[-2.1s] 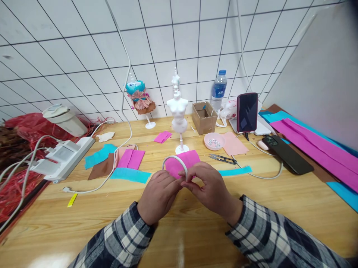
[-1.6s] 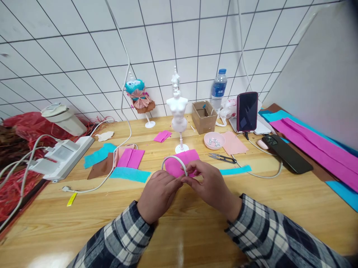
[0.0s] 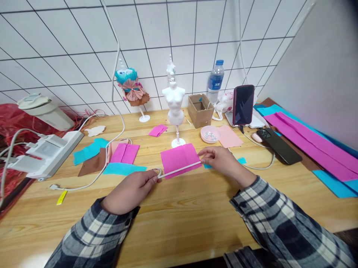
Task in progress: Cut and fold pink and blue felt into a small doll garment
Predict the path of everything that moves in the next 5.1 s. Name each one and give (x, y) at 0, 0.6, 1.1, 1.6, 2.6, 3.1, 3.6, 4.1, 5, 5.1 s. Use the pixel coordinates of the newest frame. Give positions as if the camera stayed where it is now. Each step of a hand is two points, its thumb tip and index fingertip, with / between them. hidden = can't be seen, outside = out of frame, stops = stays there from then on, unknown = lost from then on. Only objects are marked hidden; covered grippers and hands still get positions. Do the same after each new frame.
white tape roll: (156, 173) (144, 177) (129, 153) (133, 156) stops
white tape strip: (180, 169) (173, 168) (187, 174) (185, 182) (182, 167) (183, 165) (179, 170) (172, 177) stops
left hand: (158, 179)/(160, 184) (153, 174)/(149, 184) (131, 157)/(131, 159) (154, 172)/(176, 179) (170, 172)/(168, 174) (170, 172)/(172, 173) (171, 173)/(174, 166) (167, 176)/(170, 169) (164, 174)/(168, 170) (164, 176)/(168, 169)
right hand: (202, 161)/(198, 158) (196, 162)/(192, 156) (202, 169)/(203, 171) (199, 174)/(203, 166) (199, 161)/(196, 159) (199, 167)/(194, 147) (182, 171)/(182, 173) (173, 173)/(174, 177) stops

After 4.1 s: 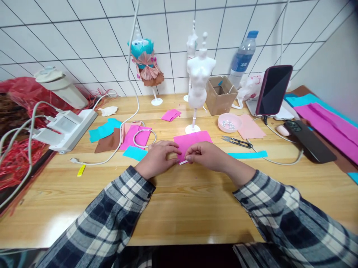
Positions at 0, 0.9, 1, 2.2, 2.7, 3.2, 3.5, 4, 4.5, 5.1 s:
white tape strip: (185, 162) (184, 161) (184, 161) (184, 159) (186, 161) (188, 161) (192, 159) (193, 159) (193, 159) (198, 156)
left hand: (179, 160)/(182, 154) (176, 158)/(180, 155) (176, 160)/(181, 154) (182, 158)/(181, 154) (183, 160)/(181, 154) (184, 162)/(181, 155) (181, 162)/(181, 155) (180, 162)/(180, 153) (185, 163)/(192, 154) (196, 185)/(196, 159)
right hand: (186, 158)/(187, 162) (186, 158)/(187, 162) (186, 158)/(187, 162) (187, 158)/(186, 160) (187, 158)/(186, 160) (189, 157)/(190, 159) (197, 157)/(195, 156) (199, 156)/(197, 158) (198, 157)/(197, 157) (204, 152)/(201, 153)

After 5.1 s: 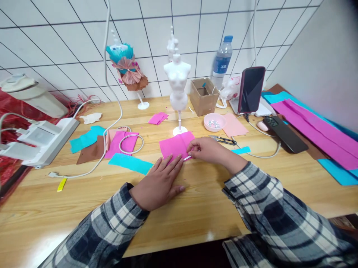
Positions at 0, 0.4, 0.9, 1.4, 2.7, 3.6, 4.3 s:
white tape strip: (187, 158) (187, 158) (187, 158) (189, 158) (189, 159) (180, 161) (190, 149)
pink felt rectangle: (177, 147) (177, 147) (177, 147) (174, 149) (172, 150) (173, 150) (187, 136)
left hand: (185, 187)/(185, 161) (185, 188)/(184, 162) (184, 186)/(183, 161) (192, 186)/(188, 161) (189, 186)/(186, 162) (171, 162)/(169, 146) (167, 156)/(180, 159)
right hand: (192, 153)/(189, 154) (195, 154)/(193, 152) (194, 155)/(195, 152) (193, 154)/(193, 154) (196, 154)/(195, 150) (189, 154)/(192, 154) (200, 136)/(202, 122)

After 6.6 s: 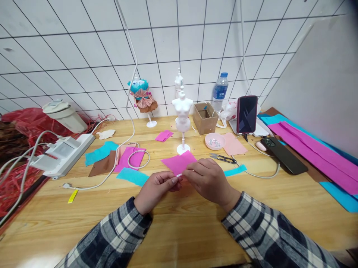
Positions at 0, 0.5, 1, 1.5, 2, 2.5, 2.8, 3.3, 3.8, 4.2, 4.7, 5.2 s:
white tape strip: (180, 175) (179, 176) (187, 167) (187, 168) (187, 170) (179, 179) (184, 174) (192, 166) (188, 169) (188, 162) (188, 157) (190, 165)
pink felt rectangle: (180, 163) (178, 163) (174, 165) (174, 165) (174, 166) (174, 166) (175, 165) (175, 166) (175, 168) (165, 152) (155, 150) (135, 146)
left hand: (180, 180)/(181, 185) (181, 181)/(182, 186) (182, 182)/(184, 187) (180, 181)/(182, 188) (181, 181)/(183, 188) (179, 182)/(180, 191) (179, 182)/(180, 190) (180, 183)/(181, 191) (174, 180)/(175, 184) (149, 169)/(147, 174) (134, 164)/(135, 166) (107, 162)/(109, 164)
right hand: (187, 175)/(185, 176) (184, 179)/(181, 177) (183, 179)/(182, 181) (183, 180)/(182, 181) (184, 181)/(181, 181) (182, 182)/(180, 183) (181, 183)/(180, 186) (182, 182)/(182, 184) (192, 165)/(194, 168) (199, 158)/(201, 161) (202, 156)/(204, 158) (203, 153)/(205, 156)

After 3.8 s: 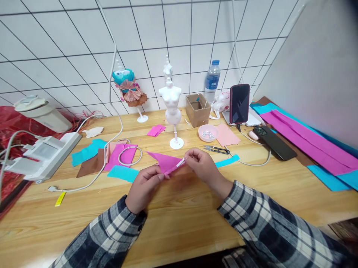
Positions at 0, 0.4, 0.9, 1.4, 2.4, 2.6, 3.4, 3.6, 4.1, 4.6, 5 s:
white tape strip: (180, 163) (180, 155) (180, 150) (182, 158) (198, 103) (194, 102) hidden hidden hidden hidden hidden
pink felt rectangle: (166, 162) (154, 147) (142, 145) (120, 142) (143, 153) (142, 154) (178, 163) (178, 166) (182, 166) (178, 168) (175, 165)
narrow blue felt strip: (227, 162) (227, 162) (227, 162) (227, 162) (227, 162) (227, 162) (227, 162) (227, 162) (218, 159) (202, 169) (183, 182)
left hand: (165, 175)/(167, 178) (137, 166)/(135, 171) (120, 161)/(120, 163) (89, 161)/(91, 163) (121, 168)/(119, 175) (120, 169)/(118, 177) (147, 170)/(137, 178) (162, 180)/(165, 174) (168, 185)/(173, 168) (173, 180)/(177, 171) (176, 180)/(176, 182)
right hand: (184, 159)/(186, 161) (191, 151)/(193, 154) (195, 149)/(197, 150) (195, 146)/(197, 148) (206, 108)/(203, 103) (203, 116)/(201, 111) (187, 170)/(192, 166) (191, 171)/(189, 162) (222, 160)/(222, 158) (201, 171)/(202, 170) (186, 183)/(179, 172)

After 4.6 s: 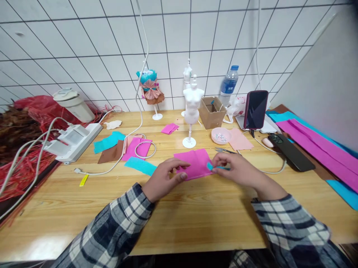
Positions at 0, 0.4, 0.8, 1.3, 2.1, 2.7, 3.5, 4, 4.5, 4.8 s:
narrow blue felt strip: (217, 167) (199, 177) (194, 179) (182, 182) (183, 182) (182, 183) (184, 184) (188, 184) (184, 181) (184, 182)
left hand: (188, 174)/(191, 167) (190, 175)/(190, 177) (190, 173)/(190, 176) (179, 179)/(184, 173) (179, 180)/(182, 173) (176, 180)/(182, 173) (180, 182)/(184, 172) (180, 174)/(181, 175) (170, 174)/(179, 171) (177, 168)/(178, 170)
right hand: (214, 170)/(214, 169) (198, 180)/(191, 169) (193, 175)/(193, 176) (182, 179)/(182, 177) (186, 179)/(187, 177) (187, 179)/(187, 178) (188, 180)/(187, 180) (187, 188)/(182, 186) (190, 188)/(182, 190) (190, 190)/(184, 193)

